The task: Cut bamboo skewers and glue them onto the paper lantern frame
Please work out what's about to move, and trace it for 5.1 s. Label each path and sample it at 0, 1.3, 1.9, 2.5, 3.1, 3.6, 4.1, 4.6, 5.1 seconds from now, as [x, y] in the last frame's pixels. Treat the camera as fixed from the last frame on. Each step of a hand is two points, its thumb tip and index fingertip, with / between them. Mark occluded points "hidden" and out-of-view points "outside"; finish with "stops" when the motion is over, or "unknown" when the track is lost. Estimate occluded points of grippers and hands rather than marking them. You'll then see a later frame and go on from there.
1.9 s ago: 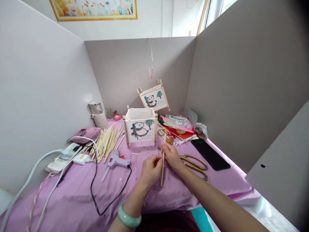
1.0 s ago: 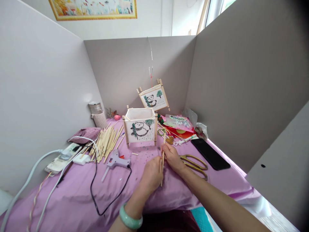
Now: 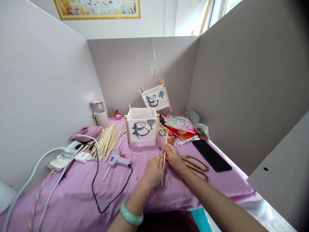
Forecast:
left hand: [161, 159]/[164, 166] [162, 161]/[163, 161] [163, 160]/[166, 160] [165, 162]/[162, 164] [160, 157]/[162, 162] [162, 160]/[166, 160] [160, 159]/[163, 163] [162, 158]/[164, 160] [163, 160]/[162, 163]

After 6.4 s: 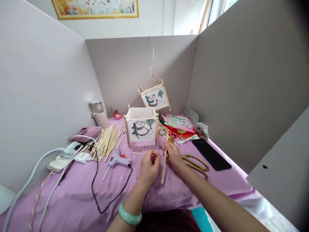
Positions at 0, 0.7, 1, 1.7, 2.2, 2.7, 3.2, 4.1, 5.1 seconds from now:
bamboo skewer: [165, 158] [164, 159] [163, 159] [165, 158] [163, 158] [163, 158] [164, 155] [157, 152] [157, 152]
gold-handled scissors: [189, 162] [189, 162] [189, 162] [189, 162] [189, 162] [189, 162] [189, 162] [183, 160] [189, 160]
left hand: [159, 156]/[159, 158] [162, 158]/[166, 159] [161, 158]/[164, 162] [160, 155]/[160, 159] [165, 157]/[165, 161] [165, 155]/[166, 160] [167, 157]/[167, 157] [156, 151]/[161, 156] [158, 152]/[162, 156]
right hand: [164, 141]/[164, 149] [163, 142]/[163, 150] [161, 143]/[163, 150] [166, 140]/[164, 148] [163, 142]/[162, 150] [163, 141]/[163, 149] [167, 140]/[166, 148] [186, 162]/[185, 159] [195, 163]/[189, 160]

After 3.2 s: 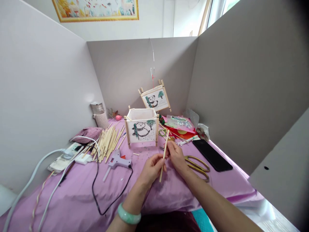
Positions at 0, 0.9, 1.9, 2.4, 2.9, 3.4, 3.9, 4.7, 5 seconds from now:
bamboo skewer: [164, 156] [157, 153] [157, 153] [147, 156] [152, 151] stops
gold-handled scissors: [190, 163] [183, 161] [189, 161] [179, 168] [177, 167] stops
left hand: [167, 159]/[168, 158] [157, 152]/[161, 157] [159, 153]/[162, 157] [161, 156]/[161, 154] [163, 157]/[162, 153] [159, 155]/[159, 148] [160, 156]/[163, 150] [160, 156]/[163, 152] [152, 152]/[154, 147]
right hand: [168, 141]/[166, 149] [187, 163]/[186, 160] [195, 164]/[189, 161] [185, 176]/[173, 167] [177, 176]/[175, 163] [182, 177]/[175, 164] [182, 177]/[175, 163] [178, 177]/[174, 163] [183, 175]/[177, 163]

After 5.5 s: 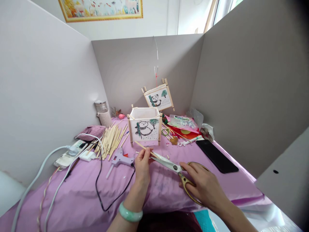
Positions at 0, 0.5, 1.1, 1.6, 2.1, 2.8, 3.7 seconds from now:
bamboo skewer: [152, 153] [149, 152] [149, 148] [154, 150] [155, 149] [157, 147] [158, 152]
gold-handled scissors: [179, 171] [181, 170] [184, 174] [187, 173] [188, 173] [188, 171] [183, 167]
left hand: [150, 148]/[152, 150] [147, 147]/[149, 149] [148, 149]/[148, 145] [154, 153]/[155, 147] [156, 153]/[156, 147] [153, 151]/[163, 152] [160, 155]/[160, 147]
right hand: [188, 179]/[180, 166] [191, 179]/[182, 166] [182, 186]/[181, 171] [185, 184]/[182, 171] [186, 182]/[181, 171] [187, 182]/[182, 169] [183, 177]/[184, 164]

